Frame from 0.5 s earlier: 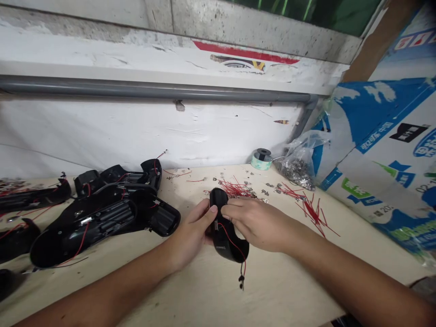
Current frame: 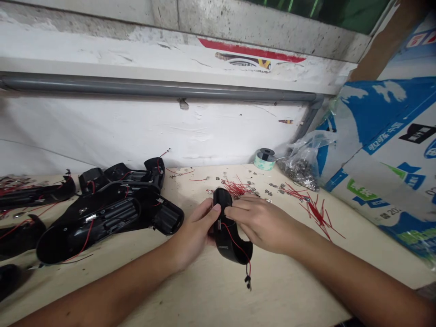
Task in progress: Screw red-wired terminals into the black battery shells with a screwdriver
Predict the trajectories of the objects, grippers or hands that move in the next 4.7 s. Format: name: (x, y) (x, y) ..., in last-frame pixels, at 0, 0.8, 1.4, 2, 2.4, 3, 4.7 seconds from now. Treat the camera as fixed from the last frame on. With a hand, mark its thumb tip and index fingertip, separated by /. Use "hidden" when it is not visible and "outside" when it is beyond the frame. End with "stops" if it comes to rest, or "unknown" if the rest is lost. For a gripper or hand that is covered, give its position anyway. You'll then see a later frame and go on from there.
black battery shell: (230, 231) (225, 224) (221, 219) (222, 220) (221, 221) (222, 221) (217, 209)
small green tool: hidden (232, 208) (229, 210) (226, 215) (226, 218) (227, 218) (251, 227)
left hand: (224, 206)/(228, 202) (219, 201)/(224, 199) (219, 206)/(224, 201) (219, 205)/(222, 203) (220, 206)/(223, 202) (221, 208)/(223, 201) (216, 204)/(213, 199)
right hand: (237, 218)/(227, 225) (231, 212)/(226, 210) (225, 200)/(228, 200) (220, 206)/(224, 204) (220, 207)/(225, 206) (219, 209)/(225, 205) (233, 200)/(230, 223)

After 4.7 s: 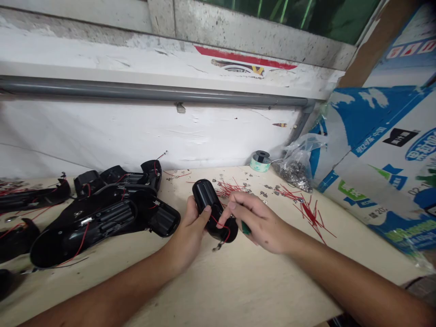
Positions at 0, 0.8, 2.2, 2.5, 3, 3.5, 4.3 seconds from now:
small green tool: (245, 228) (251, 204) (239, 218) (236, 219) (235, 221) (234, 224) (240, 217)
left hand: (212, 205)/(209, 201) (222, 213)/(212, 196) (212, 225)/(215, 193) (212, 223)/(216, 198) (211, 211)/(221, 197) (211, 209)/(221, 196) (217, 209)/(221, 201)
right hand: (228, 202)/(225, 224) (235, 195)/(251, 208) (220, 219)/(210, 207) (218, 219)/(209, 210) (214, 224)/(208, 213) (213, 227)/(206, 219) (220, 215)/(219, 222)

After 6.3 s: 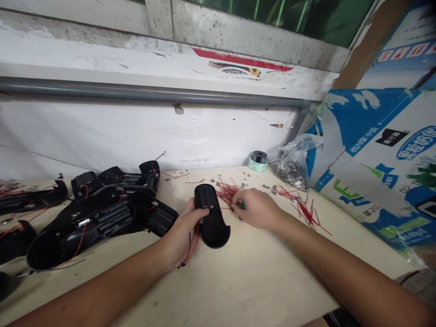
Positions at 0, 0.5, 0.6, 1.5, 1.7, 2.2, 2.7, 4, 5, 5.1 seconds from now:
black battery shell: (212, 215) (215, 218) (217, 220) (221, 237) (222, 236) (223, 240) (225, 239) (225, 246) (225, 248) (225, 249)
small green tool: (242, 205) (240, 204) (241, 204) hidden hidden (235, 195) (227, 210) stops
red-wired terminal: hidden (228, 206) (229, 206) (215, 204) (212, 208) (209, 209) stops
left hand: (211, 208)/(209, 194) (218, 210)/(211, 200) (220, 213)/(212, 200) (217, 205)/(218, 207) (215, 203)/(216, 209) (216, 207)/(215, 213) (217, 208)/(214, 214) (219, 210)/(215, 214) stops
right hand: (237, 206)/(236, 211) (231, 205)/(232, 209) (233, 203)/(233, 209) (223, 212)/(218, 213) (222, 216)/(214, 214) (230, 194)/(227, 193) (218, 205)/(221, 209) (217, 207)/(225, 206) (217, 206)/(223, 211) (216, 207)/(224, 211)

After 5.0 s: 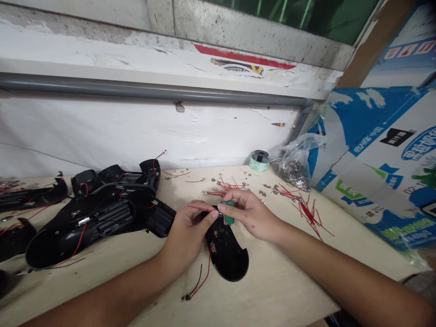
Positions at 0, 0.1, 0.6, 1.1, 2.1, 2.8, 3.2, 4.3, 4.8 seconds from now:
black battery shell: (226, 248) (226, 249) (226, 250) (224, 252) (224, 251) (222, 250) (220, 235) (232, 237) (230, 238)
red-wired terminal: (208, 211) (209, 211) (210, 213) (210, 213) (210, 213) (208, 213) (213, 215) (215, 224) (215, 225)
left hand: (221, 211)/(219, 214) (220, 211)/(218, 214) (219, 211)/(215, 215) (219, 211)/(214, 216) (218, 211)/(214, 217) (218, 211)/(214, 216) (221, 211)/(213, 216) (225, 222)/(227, 229) (225, 223)/(226, 232)
right hand: (218, 206)/(224, 211) (217, 206)/(224, 210) (216, 205)/(224, 210) (216, 206)/(225, 207) (216, 206)/(221, 208) (224, 233)/(239, 236) (225, 210)/(232, 216) (227, 206)/(231, 210) (224, 206)/(233, 216)

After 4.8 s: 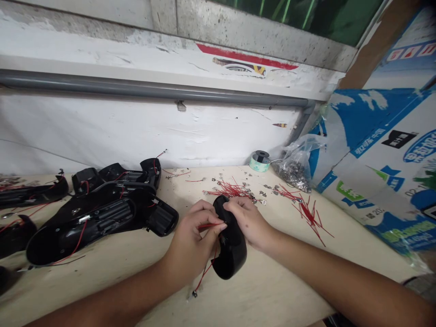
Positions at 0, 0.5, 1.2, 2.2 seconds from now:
black battery shell: (230, 238) (227, 234) (221, 231) (216, 222)
left hand: (225, 223)/(226, 232) (227, 220)/(226, 225) (226, 214)/(224, 201) (217, 209)/(214, 198)
right hand: (224, 206)/(233, 215) (225, 203)/(233, 213) (222, 199)/(226, 208) (216, 206)/(222, 206)

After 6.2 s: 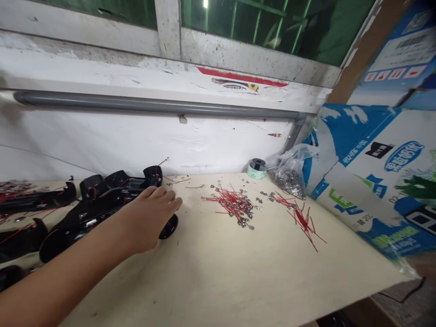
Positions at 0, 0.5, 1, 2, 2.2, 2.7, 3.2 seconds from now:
black battery shell: (162, 223) (182, 210) (199, 207) (217, 235) (221, 241) (208, 221) (205, 229)
left hand: (150, 231)/(179, 213) (190, 223)/(199, 207) (209, 230)/(215, 187) (196, 195)/(199, 197) (220, 216)/(214, 202) (209, 207)/(208, 199) (211, 214)/(215, 215)

